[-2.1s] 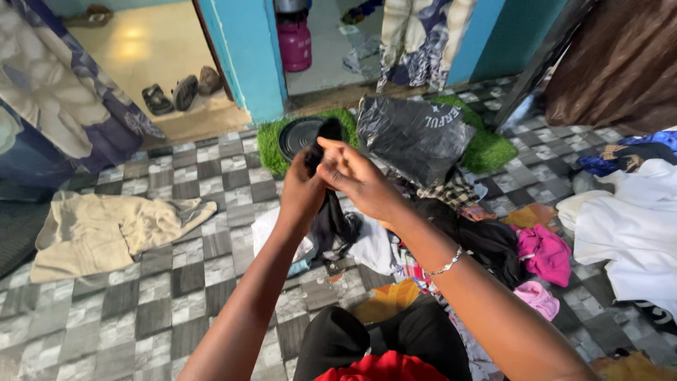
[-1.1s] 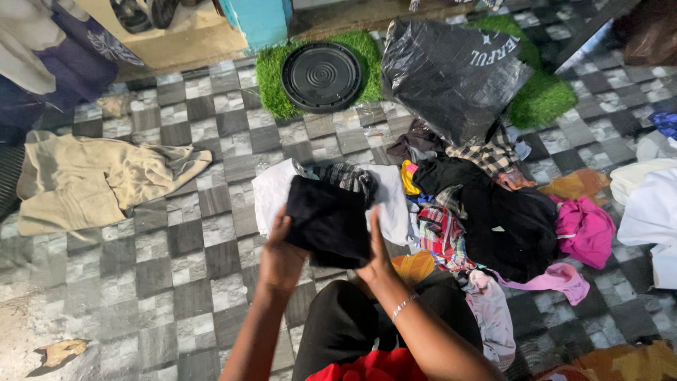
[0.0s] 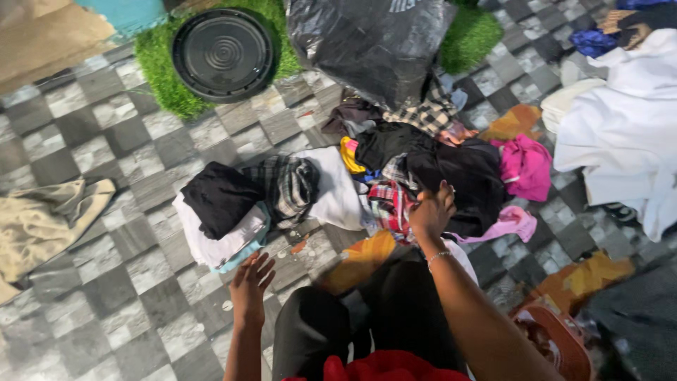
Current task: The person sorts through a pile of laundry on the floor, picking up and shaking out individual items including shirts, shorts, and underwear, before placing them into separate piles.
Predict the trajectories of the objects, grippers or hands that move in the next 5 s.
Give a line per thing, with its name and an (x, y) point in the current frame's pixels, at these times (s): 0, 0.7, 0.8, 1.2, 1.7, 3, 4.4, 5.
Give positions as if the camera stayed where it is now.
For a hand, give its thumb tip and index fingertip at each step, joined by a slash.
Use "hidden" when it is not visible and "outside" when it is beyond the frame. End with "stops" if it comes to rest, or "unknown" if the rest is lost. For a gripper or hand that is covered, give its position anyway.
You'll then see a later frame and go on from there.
black shorts: (463, 182) (357, 224) (354, 233) (359, 249) (329, 295) (357, 307) (285, 232) (305, 187)
left hand: (252, 263)/(257, 254) (338, 266)/(333, 232) (324, 273)/(325, 238) (309, 299)/(309, 268) (220, 285)/(226, 275) (235, 291)/(237, 281) (247, 277)/(231, 259) (264, 276)/(263, 267)
right hand: (414, 204)/(419, 199) (402, 231)/(395, 208) (397, 241)/(394, 205) (418, 224)/(418, 208) (414, 235)/(414, 233) (414, 220)/(395, 215) (298, 232)/(291, 224) (416, 220)/(435, 198)

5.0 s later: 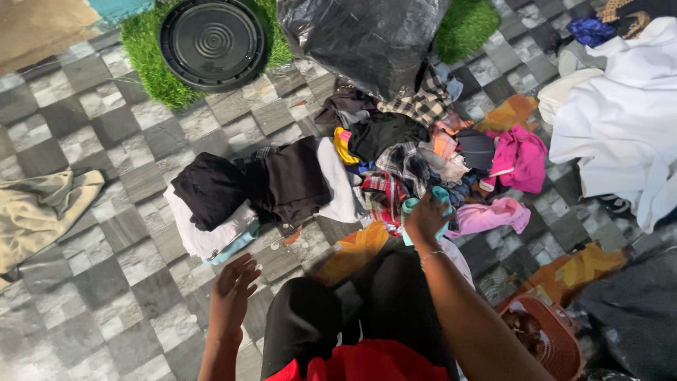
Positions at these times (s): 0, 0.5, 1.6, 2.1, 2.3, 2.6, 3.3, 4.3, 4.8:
turquoise underwear: (425, 215) (355, 211) (292, 248) (293, 207) (273, 168) (258, 202) stops
red plaid boxer shorts: (383, 197) (383, 197) (383, 197) (383, 197) (383, 197) (383, 197) (380, 199) (312, 281) (318, 308)
left hand: (249, 268)/(250, 257) (349, 243)/(322, 215) (267, 265)/(228, 244) (260, 223)/(249, 222) (245, 183)/(240, 181) (238, 207)/(232, 199) (313, 234)/(310, 221) (172, 260)/(173, 254) (294, 250)/(285, 235)
right hand: (410, 213)/(431, 191) (388, 239)/(380, 210) (345, 240)/(359, 202) (335, 183)/(326, 176) (315, 172)/(307, 163) (294, 231)/(293, 214) (366, 197)/(368, 183) (392, 238)/(397, 223) (316, 261)/(312, 225)

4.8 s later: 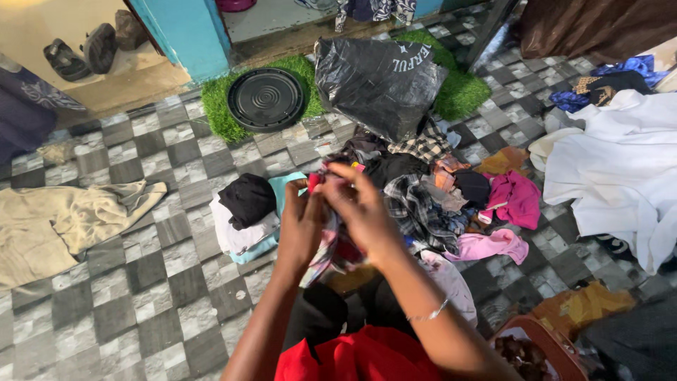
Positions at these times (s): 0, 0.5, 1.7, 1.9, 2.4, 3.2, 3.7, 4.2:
red plaid boxer shorts: (329, 233) (320, 213) (313, 164) (308, 163) (299, 183) stops
gray plaid boxer shorts: (421, 211) (421, 211) (421, 211) (421, 211) (408, 193) (389, 225) (386, 203) (323, 188)
left hand: (315, 194)/(309, 187) (289, 182)/(301, 186) (277, 159)/(277, 153) (262, 157)/(259, 146) (260, 233)/(251, 220) (389, 230)/(390, 195) (315, 213)/(312, 211) (319, 198)/(315, 189)
right hand: (330, 190)/(330, 172) (354, 209)/(347, 184) (344, 169)/(348, 162) (308, 205)/(304, 187) (399, 208)/(403, 200) (395, 210)/(394, 199) (461, 149)/(464, 140) (330, 224)/(323, 203)

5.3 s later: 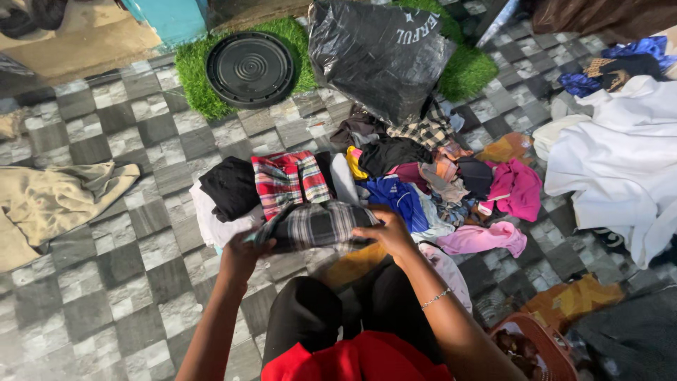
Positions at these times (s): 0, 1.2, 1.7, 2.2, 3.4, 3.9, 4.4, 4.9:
gray plaid boxer shorts: (315, 225) (292, 187) stops
white shorts: (344, 179) (344, 179) (349, 182) (366, 178) (379, 237) (361, 226) (345, 250) (326, 285)
left hand: (274, 244)/(265, 238) (281, 201)/(281, 196) (320, 222)/(321, 218) (387, 227)/(385, 194) (291, 233)/(286, 208) (265, 197)/(263, 183) (318, 206)/(327, 201) (303, 271)/(319, 233)
right hand: (356, 234)/(357, 227) (365, 214)/(371, 203) (367, 222)/(364, 215) (388, 225)/(389, 217) (517, 160)/(523, 146) (455, 171)/(463, 155) (358, 207)/(353, 178) (378, 258)/(352, 220)

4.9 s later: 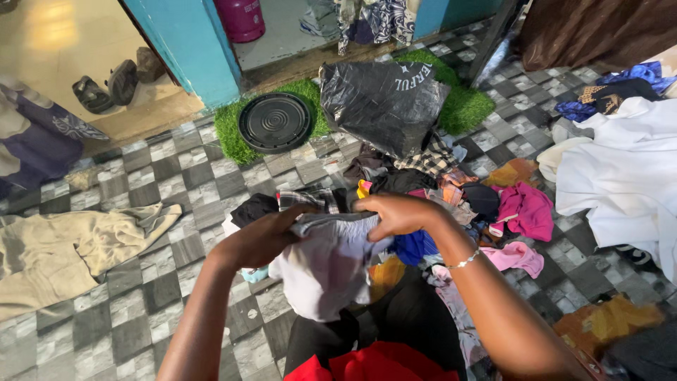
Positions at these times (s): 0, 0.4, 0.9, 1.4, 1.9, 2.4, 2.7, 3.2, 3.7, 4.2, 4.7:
white shorts: (328, 262) (346, 250) (343, 253) (349, 142) (307, 195) (299, 186) stops
blue shorts with white stripes: (413, 246) (413, 246) (413, 246) (413, 246) (413, 246) (413, 246) (398, 225) (402, 221) (398, 201) (367, 148) (349, 119)
left hand: (305, 241)/(320, 214) (283, 227)/(305, 232) (295, 247)/(296, 243) (305, 127)/(305, 132) (275, 176)/(256, 169) (328, 205)/(325, 197) (347, 213)/(349, 210) (345, 219)/(348, 219) (357, 191)/(358, 184) (365, 128)/(368, 115) (328, 131)/(320, 147)
right hand: (373, 241)/(351, 212) (394, 212)/(382, 206) (388, 237)/(385, 231) (383, 142)/(389, 132) (299, 287)/(290, 271) (399, 227)/(397, 221) (392, 214)/(401, 202) (386, 223)/(382, 213) (369, 188)/(372, 182) (374, 119)/(358, 113) (394, 47)/(375, 45)

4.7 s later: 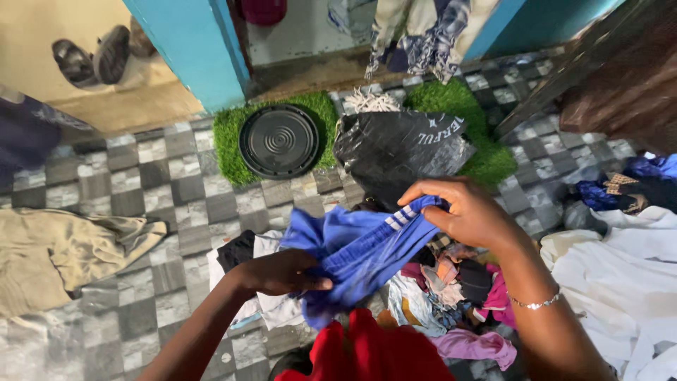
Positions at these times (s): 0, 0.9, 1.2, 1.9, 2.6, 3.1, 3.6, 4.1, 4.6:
blue shorts with white stripes: (354, 254) (288, 240) (311, 274) (333, 286) (302, 261) (319, 302) (319, 283) (314, 276) (298, 271)
left hand: (327, 283)/(314, 283) (184, 175)/(254, 173) (246, 211)/(282, 205) (262, 274)/(283, 275) (219, 275)/(224, 250) (239, 235)/(236, 225) (213, 184)/(194, 179) (197, 231)/(228, 217) (242, 199)/(245, 211)
right hand: (426, 214)/(403, 204) (399, 185)/(382, 179) (361, 206)/(340, 204) (453, 168)/(440, 169) (431, 227)/(411, 222) (442, 262)/(428, 267) (403, 272)/(430, 271) (458, 200)/(455, 196) (392, 177)/(389, 163)

